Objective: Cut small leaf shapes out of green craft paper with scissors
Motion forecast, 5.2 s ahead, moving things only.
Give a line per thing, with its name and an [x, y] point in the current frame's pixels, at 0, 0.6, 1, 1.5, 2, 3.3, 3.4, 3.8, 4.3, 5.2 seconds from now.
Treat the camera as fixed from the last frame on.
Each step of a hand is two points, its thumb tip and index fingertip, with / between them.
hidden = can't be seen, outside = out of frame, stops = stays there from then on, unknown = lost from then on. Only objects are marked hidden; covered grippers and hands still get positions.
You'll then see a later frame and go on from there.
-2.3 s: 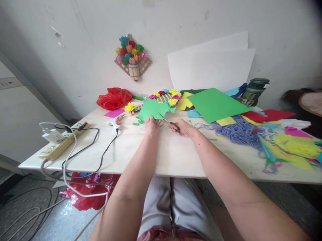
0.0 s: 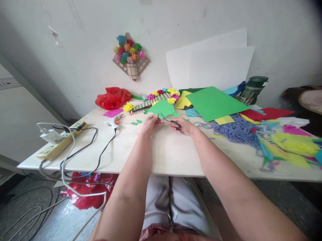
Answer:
jagged green craft paper: [163, 108] [161, 110] [160, 110] [158, 109] [156, 105] [159, 109] [159, 110] [159, 110] [160, 105] [163, 101]
left hand: [159, 114]/[157, 118] [155, 114]/[152, 117] [153, 114]/[151, 117] [152, 113]/[150, 116] [151, 113]/[149, 114] [151, 114]/[150, 114] [151, 114]/[150, 113] [151, 114]/[150, 113] [149, 114]/[152, 114] [160, 118]/[158, 118]
right hand: [168, 123]/[169, 127] [167, 124]/[169, 128] [167, 126]/[170, 128] [167, 126]/[168, 128] [166, 127]/[171, 129] [166, 129]/[169, 128] [166, 130]/[168, 128] [166, 130]/[168, 128] [166, 128]/[168, 126] [165, 126]/[168, 124]

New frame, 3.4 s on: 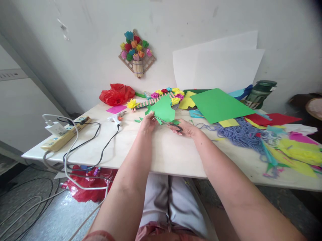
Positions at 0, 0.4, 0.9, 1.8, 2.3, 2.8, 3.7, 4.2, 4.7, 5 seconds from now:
jagged green craft paper: [163, 108] [163, 109] [164, 104] [168, 100] [168, 100] [167, 101] [165, 104] [167, 105] stops
black-handled scissors: [169, 123] [169, 124] [170, 123] [173, 121] [173, 120] [172, 120] [173, 121] [175, 123] [176, 127] [176, 127]
left hand: [154, 113]/[153, 112] [154, 113]/[153, 111] [153, 112]/[156, 112] [164, 117]/[162, 117] [165, 118]/[163, 118] [165, 118]/[163, 118] [164, 115]/[163, 115] [167, 118]/[167, 115] [169, 120]/[170, 118] [169, 121]/[170, 118]
right hand: [169, 129]/[171, 128] [169, 129]/[171, 127] [169, 127]/[171, 125] [169, 125]/[172, 123] [169, 124]/[173, 123] [168, 123]/[171, 121] [172, 124]/[175, 122] [179, 122]/[178, 121] [174, 119]/[174, 123] [173, 119]/[172, 121]

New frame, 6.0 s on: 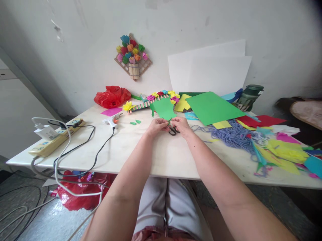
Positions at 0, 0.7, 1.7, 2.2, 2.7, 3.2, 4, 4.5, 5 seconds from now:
jagged green craft paper: [163, 108] [163, 108] [163, 109] [163, 109] [164, 110] [164, 109] [165, 110] [167, 112] [172, 100]
small green paper leaf: hidden hidden [168, 123] [166, 122] [144, 113] [140, 117] [134, 124] stops
left hand: [171, 123]/[169, 124] [171, 121]/[168, 126] [172, 122]/[167, 126] [170, 119]/[165, 124] [142, 115]/[143, 117] [137, 116]/[133, 114] [158, 123]/[158, 118] [160, 126]/[162, 119] [162, 120]/[160, 117]
right hand: [170, 122]/[171, 122] [169, 119]/[173, 123] [172, 117]/[177, 122] [172, 116]/[177, 121] [174, 116]/[174, 118] [175, 121]/[174, 122] [173, 129]/[170, 127] [175, 123]/[176, 117] [178, 116]/[176, 110]

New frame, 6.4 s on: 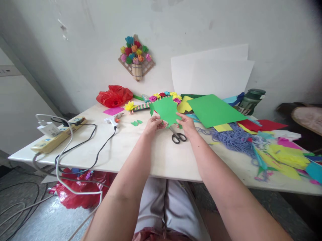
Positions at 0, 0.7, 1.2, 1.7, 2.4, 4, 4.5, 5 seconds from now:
jagged green craft paper: [166, 110] [161, 110] [155, 107] [149, 106] [159, 109] [152, 107] [158, 108] hidden
black-handled scissors: [176, 135] [176, 135] [176, 135] [176, 135] [180, 130] [167, 122] [169, 122] [170, 123]
left hand: [164, 120]/[160, 119] [164, 118]/[161, 121] [158, 113]/[160, 118] [153, 112]/[155, 116] [161, 114]/[161, 119] [155, 112]/[157, 116] [164, 114]/[165, 118] unknown
right hand: [176, 120]/[175, 113] [174, 121]/[173, 114] [172, 120]/[171, 122] [175, 133]/[173, 130] [182, 133]/[179, 129] [171, 114]/[163, 123] [174, 113]/[166, 119] [171, 114]/[168, 122]

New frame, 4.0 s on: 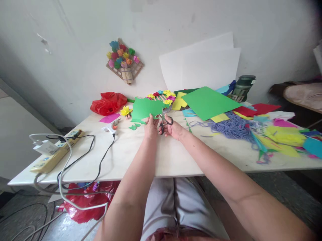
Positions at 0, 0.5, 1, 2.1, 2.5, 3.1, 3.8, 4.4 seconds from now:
jagged green craft paper: [147, 109] [153, 109] hidden [153, 111] [151, 111] [141, 112] [144, 111] [146, 108]
black-handled scissors: [164, 122] [166, 121] [167, 122] [171, 120] [171, 119] [165, 124] [165, 123] [162, 125]
left hand: [151, 113]/[154, 117] [160, 114]/[161, 118] unknown
right hand: [166, 113]/[160, 123] [170, 112]/[162, 119] [167, 113]/[165, 121] [171, 111]/[169, 118] [169, 112]/[171, 114] [161, 121]/[162, 121] [160, 119]/[164, 120] [160, 119]/[158, 125]

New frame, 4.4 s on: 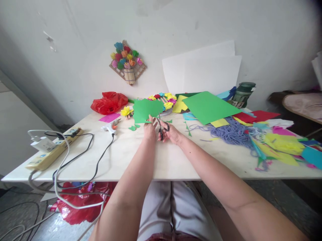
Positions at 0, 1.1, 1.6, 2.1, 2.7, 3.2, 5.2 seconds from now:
jagged green craft paper: [147, 110] [160, 113] [162, 114] [161, 111] [157, 110] [148, 107] [156, 113]
black-handled scissors: [162, 127] [170, 128] [171, 129] [174, 128] [179, 125] [164, 135] [153, 132]
left hand: [150, 115]/[151, 114] [151, 117]/[151, 119] [151, 116]/[152, 117] [153, 115]/[153, 116] [149, 114]/[150, 116] [141, 114]/[145, 113] [149, 115]/[150, 120]
right hand: [160, 121]/[158, 127] [168, 131]/[169, 132] [170, 131]/[173, 133] [171, 130]/[177, 131] [174, 125]/[177, 127] [159, 136]/[164, 138] [164, 123]/[168, 118]

